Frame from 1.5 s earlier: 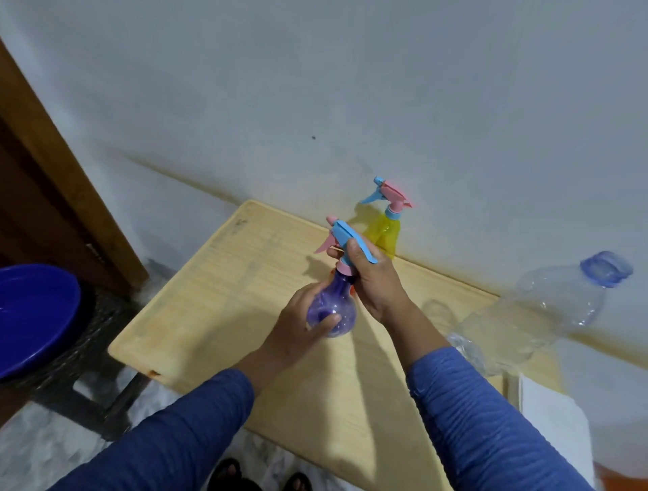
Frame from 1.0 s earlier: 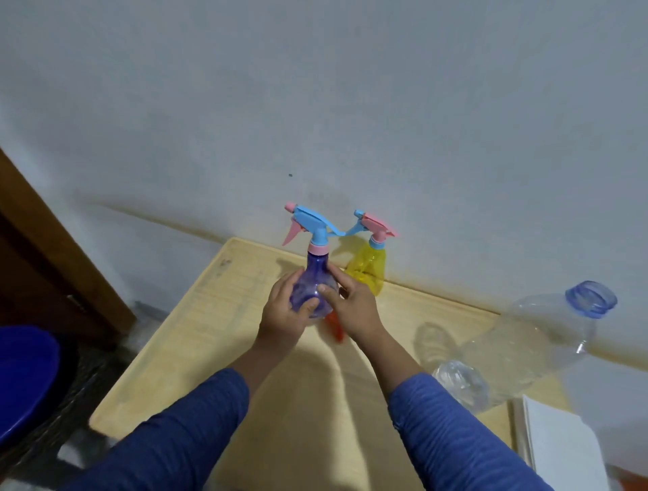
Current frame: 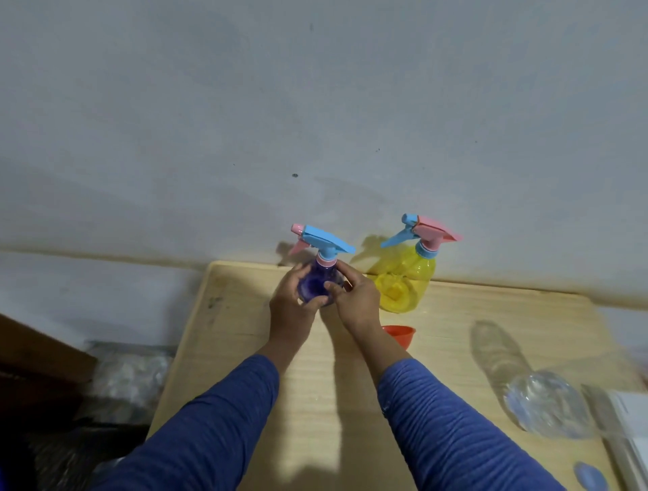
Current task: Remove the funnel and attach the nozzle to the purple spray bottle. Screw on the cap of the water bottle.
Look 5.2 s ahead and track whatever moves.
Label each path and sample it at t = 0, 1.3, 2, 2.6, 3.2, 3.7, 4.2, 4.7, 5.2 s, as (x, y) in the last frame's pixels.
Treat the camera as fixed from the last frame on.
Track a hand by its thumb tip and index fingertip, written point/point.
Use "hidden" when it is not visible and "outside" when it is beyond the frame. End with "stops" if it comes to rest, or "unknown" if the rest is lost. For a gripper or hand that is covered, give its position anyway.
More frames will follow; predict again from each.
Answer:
clear plastic water bottle: (582, 397) (582, 397) (582, 397) outside outside outside outside outside outside
blue bottle cap: (590, 476) (590, 476) (590, 476) (588, 478) outside outside outside outside outside
left hand: (326, 303)/(312, 267) (404, 419)/(372, 399) outside/(567, 387) outside outside outside outside outside outside
right hand: (330, 286)/(330, 259) (488, 415)/(494, 399) outside outside/(581, 444) outside outside outside outside outside

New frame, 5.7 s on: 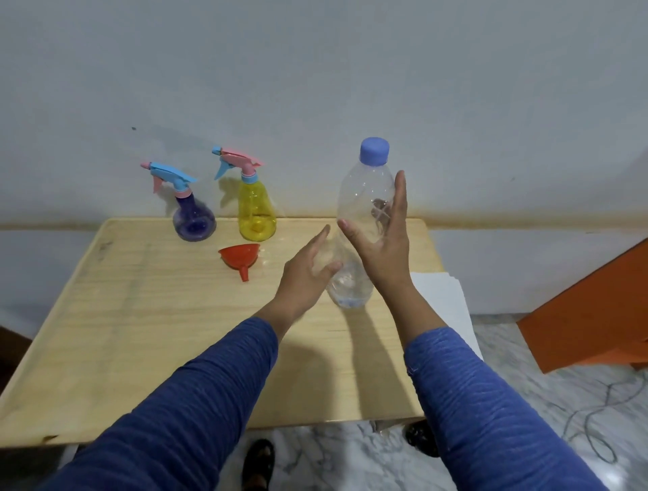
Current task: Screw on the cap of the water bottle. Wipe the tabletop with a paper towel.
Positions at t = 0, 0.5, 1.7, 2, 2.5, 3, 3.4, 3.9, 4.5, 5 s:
clear plastic water bottle: (361, 229) (337, 207) (358, 155) (361, 151) (358, 166) stops
blue bottle cap: (375, 151) (337, 126) (372, 89) stops
red funnel: (240, 257) (245, 256) (308, 222) (312, 226) stops
white paper towel: hidden hidden hidden hidden hidden hidden (441, 314) (439, 327) (440, 324) (447, 306)
left hand: (338, 260)/(327, 222) (233, 250)/(241, 233) (323, 229)/(299, 213) (327, 234)/(301, 218) (311, 237)/(293, 231) (344, 241)/(342, 239) (417, 320)/(432, 311) (415, 330)/(424, 328) (429, 317)/(430, 320) (432, 270)/(432, 274)
right hand: (339, 222)/(397, 173) (311, 194)/(364, 152) (343, 149)/(386, 107) (343, 152)/(389, 107) (373, 213)/(385, 201) (400, 271)/(410, 280) (431, 337)/(442, 333) (431, 356)/(434, 349) (454, 340)/(449, 336) (481, 297)/(474, 295)

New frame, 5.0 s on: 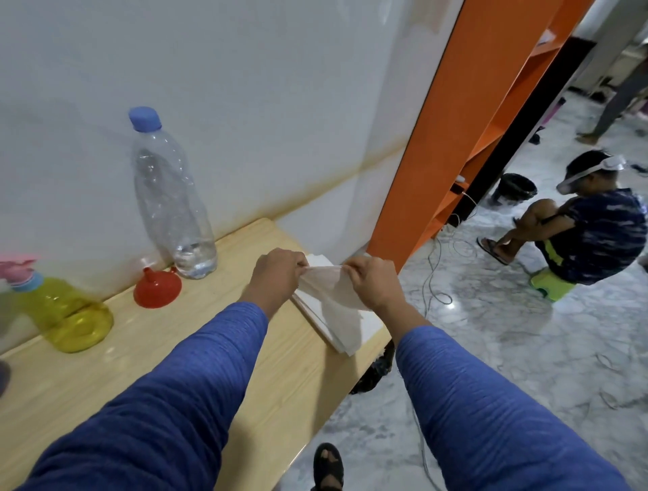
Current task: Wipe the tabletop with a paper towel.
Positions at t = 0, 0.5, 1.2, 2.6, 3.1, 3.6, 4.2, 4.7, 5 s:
white paper towel: (330, 285) (204, 262) (188, 320) outside (226, 359) (226, 394) outside outside (233, 480)
left hand: (303, 263)/(305, 266) (169, 272)/(172, 270) (189, 325)/(164, 306) outside (236, 366)/(221, 346) (234, 421)/(227, 407) outside outside (243, 489)/(219, 458)
right hand: (349, 265)/(344, 266) (238, 252)/(227, 253) (197, 323)/(197, 295) outside (244, 361)/(234, 336) (239, 402)/(231, 369) outside outside (257, 486)/(237, 450)

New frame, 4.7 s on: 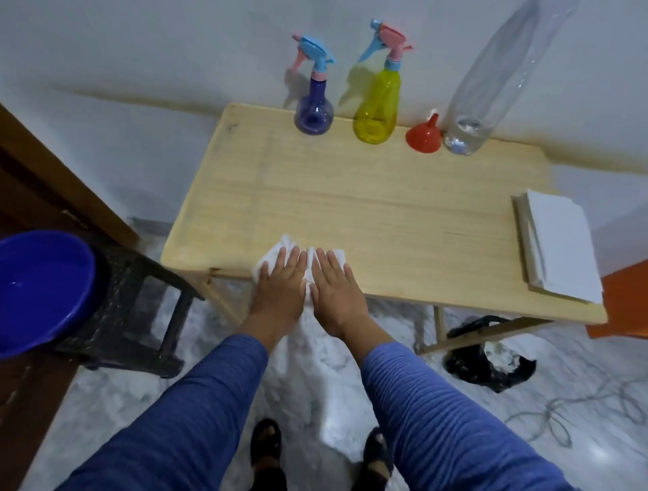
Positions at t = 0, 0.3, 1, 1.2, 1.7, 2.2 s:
white paper towel: (302, 265) (398, 272) (498, 316) (554, 338) outside (646, 361)
left hand: (303, 277)/(303, 245) (399, 281)/(397, 254) (502, 304)/(482, 309) (558, 330)/(543, 322) outside outside/(639, 355)
right hand: (313, 281)/(316, 251) (410, 287)/(411, 259) (507, 312)/(500, 319) (569, 338)/(554, 318) outside outside

